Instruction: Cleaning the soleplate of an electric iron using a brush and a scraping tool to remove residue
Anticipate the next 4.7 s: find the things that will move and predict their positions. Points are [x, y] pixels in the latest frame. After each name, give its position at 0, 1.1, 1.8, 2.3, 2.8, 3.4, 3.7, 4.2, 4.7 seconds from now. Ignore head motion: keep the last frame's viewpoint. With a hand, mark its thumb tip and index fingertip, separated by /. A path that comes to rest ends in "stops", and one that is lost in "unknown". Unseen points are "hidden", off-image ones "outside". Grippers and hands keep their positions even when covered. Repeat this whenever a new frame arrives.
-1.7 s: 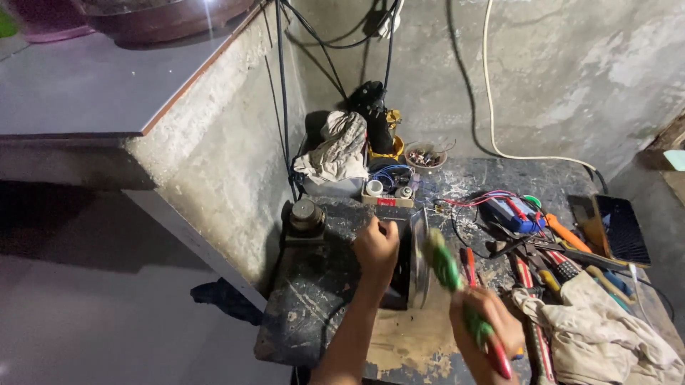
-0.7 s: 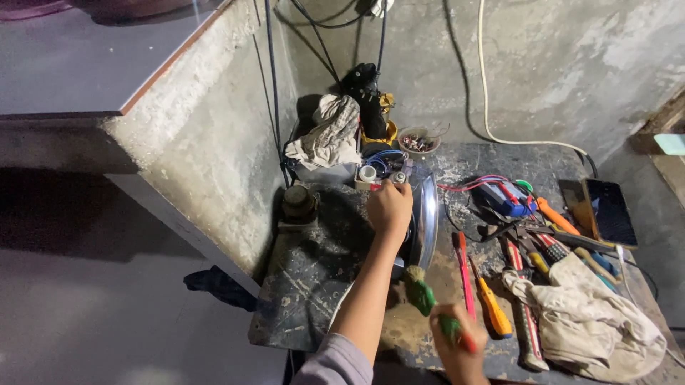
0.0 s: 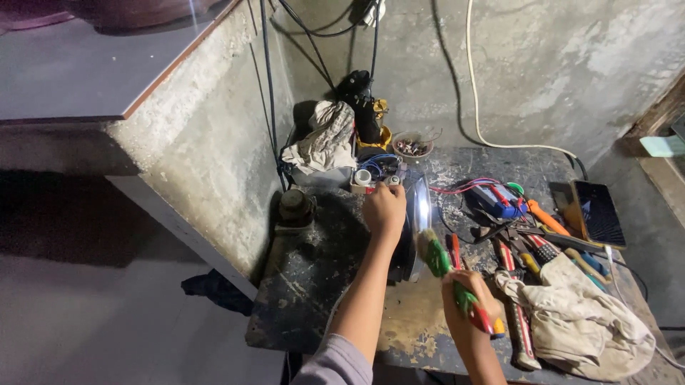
black and chrome electric iron: [412, 229] [371, 245] [377, 261] [398, 272] [391, 276] [396, 270] [389, 269] [391, 285] [389, 262]
green paintbrush with red tip: [454, 280] [441, 295] [442, 274] [414, 283] [460, 283] [535, 322] [517, 323] [497, 326] [473, 310]
left hand: [390, 188]/[387, 198] [359, 209]/[351, 222] [351, 225]/[344, 235] [358, 238]/[356, 243] [357, 241]/[354, 247] [419, 266]/[410, 264] [417, 309]/[410, 298] [404, 260]/[379, 235] [405, 246]/[399, 220]
right hand: [447, 281]/[448, 283] [443, 294]/[442, 293] [456, 274]/[455, 277] [409, 279]/[409, 281] [467, 286]/[470, 286] [555, 332]/[556, 328] [532, 327]/[531, 325] [503, 323]/[503, 319] [468, 307]/[469, 299]

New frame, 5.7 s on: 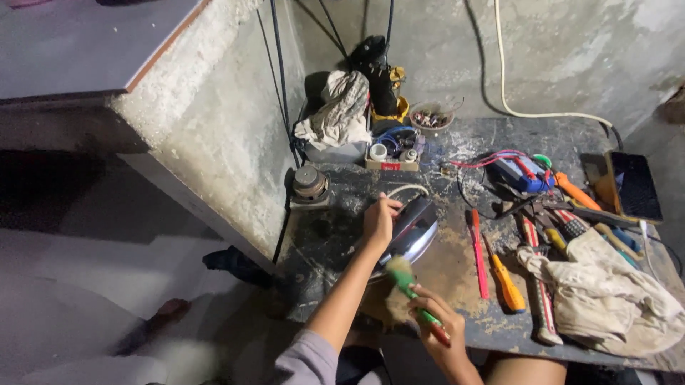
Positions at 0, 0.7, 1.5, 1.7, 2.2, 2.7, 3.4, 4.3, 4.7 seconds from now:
green paintbrush with red tip: [415, 297] [436, 255] [443, 290] [458, 280] [449, 281] stops
red toothbrush: [478, 253] [478, 253] [478, 253] [478, 253] [484, 248] [478, 244] [412, 257] [418, 245] [411, 261]
left hand: [379, 195]/[402, 209] [395, 196]/[400, 203] [406, 199]/[403, 205] [414, 204]/[407, 200] [424, 213]/[415, 201] [378, 221]/[385, 218] [371, 237]/[375, 217] stops
right hand: [412, 311]/[408, 308] [433, 276]/[423, 273] [449, 296]/[443, 293] [468, 307]/[443, 296] [487, 272]/[491, 268] [480, 281]/[480, 267] [433, 280]/[423, 260] [439, 276]/[429, 259] [424, 295]/[415, 272]

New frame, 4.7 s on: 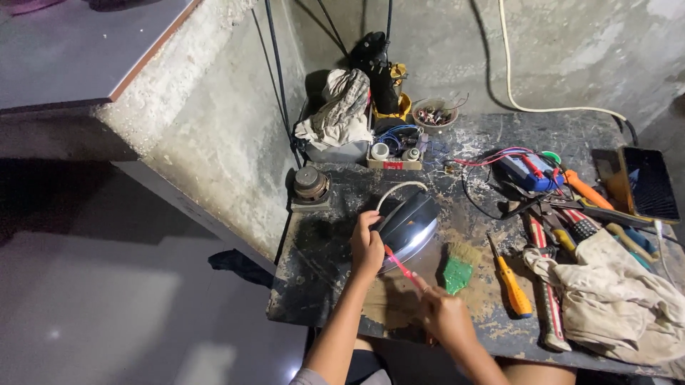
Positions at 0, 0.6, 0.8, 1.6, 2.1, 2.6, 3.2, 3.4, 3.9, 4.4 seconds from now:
red toothbrush: [404, 267] [405, 262] [401, 273] [392, 277] [420, 246] [412, 256] [422, 251] [402, 272] [434, 251] [434, 256]
left hand: [370, 234]/[377, 215] [370, 235]/[378, 214] [370, 236]/[378, 215] [363, 220]/[379, 216] [366, 221]/[376, 213] [368, 221]/[378, 213] [367, 219]/[377, 212] [370, 220]/[379, 213] [373, 221]/[378, 213] [387, 223]/[389, 219]
right hand: [427, 295]/[418, 273] [426, 284]/[419, 281] [425, 305]/[428, 318] [405, 288]/[389, 281] [431, 265]/[422, 253] [433, 277]/[416, 268] [435, 276]/[421, 268] [418, 299]/[415, 300] [460, 286]/[451, 271] [456, 281]/[447, 262]

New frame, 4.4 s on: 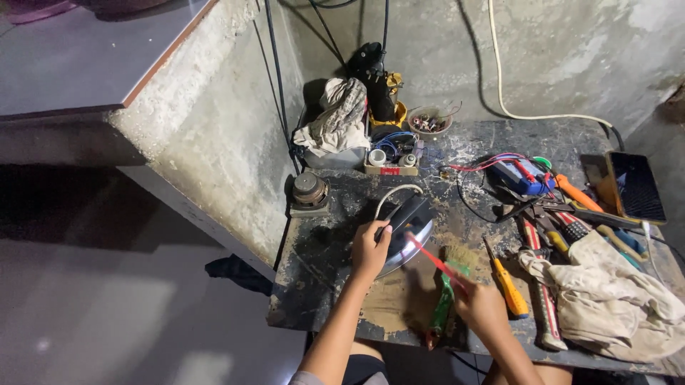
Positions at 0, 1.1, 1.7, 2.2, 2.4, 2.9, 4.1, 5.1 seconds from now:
red toothbrush: [435, 260] [436, 223] [435, 220] [427, 236] [423, 246] [418, 245] [418, 244] [425, 260]
right hand: [455, 286]/[447, 266] [466, 232]/[456, 226] [460, 227]/[455, 222] [437, 256]/[444, 255] [430, 277]/[436, 274] [429, 270]/[433, 270] [437, 261]/[430, 266] [445, 286]/[442, 279]

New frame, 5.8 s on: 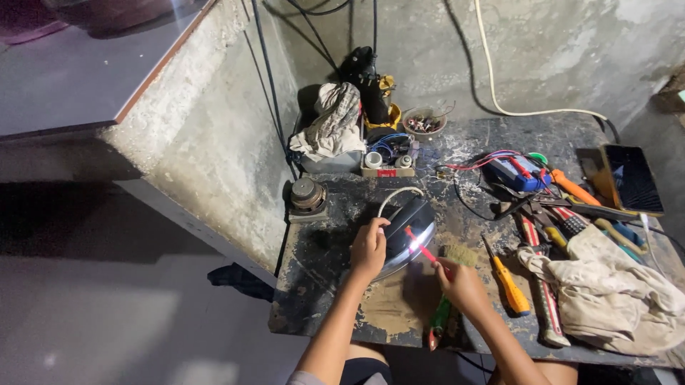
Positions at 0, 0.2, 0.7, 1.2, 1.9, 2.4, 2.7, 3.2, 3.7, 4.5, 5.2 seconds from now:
red toothbrush: [426, 252] [427, 253] [419, 242] [419, 243] [421, 263] [422, 264] [425, 252] [411, 240] [396, 253] [414, 234] [428, 251]
left hand: [378, 232]/[387, 224] [378, 232]/[388, 224] [379, 231]/[389, 224] [379, 232]/[388, 224] [377, 231]/[389, 224] [378, 231]/[388, 223] [377, 230]/[388, 224] [366, 225]/[383, 218] [365, 224]/[382, 216] [368, 227]/[379, 219] [371, 224]/[381, 219]
right hand: [435, 267]/[434, 262] [440, 272]/[438, 267] [423, 258]/[428, 259] [426, 252]/[427, 255] [429, 287]/[430, 279] [434, 295]/[434, 285] [436, 270]/[434, 266] [419, 264]/[422, 266] [409, 269]/[411, 271] [428, 244]/[429, 261] [447, 264]/[452, 275]

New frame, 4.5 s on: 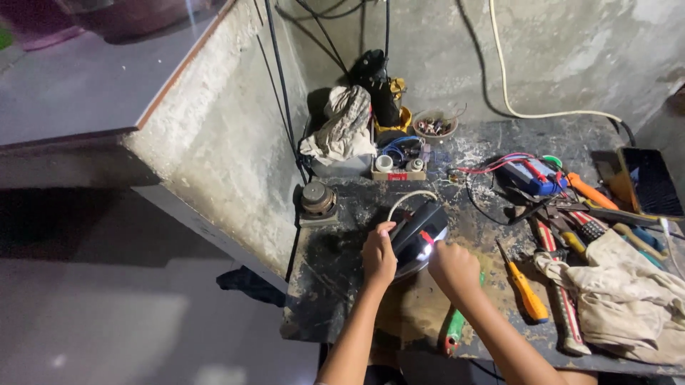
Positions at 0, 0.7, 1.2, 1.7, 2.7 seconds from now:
green paintbrush with red tip: [459, 310] [459, 310] [459, 310] [470, 303] [456, 264]
red toothbrush: [429, 240] [444, 258] [480, 245] [490, 248] [490, 248]
right hand: [441, 249]/[443, 267] [462, 271]/[467, 282] [505, 271]/[500, 244] [467, 329]/[451, 321] [442, 275]/[448, 276]

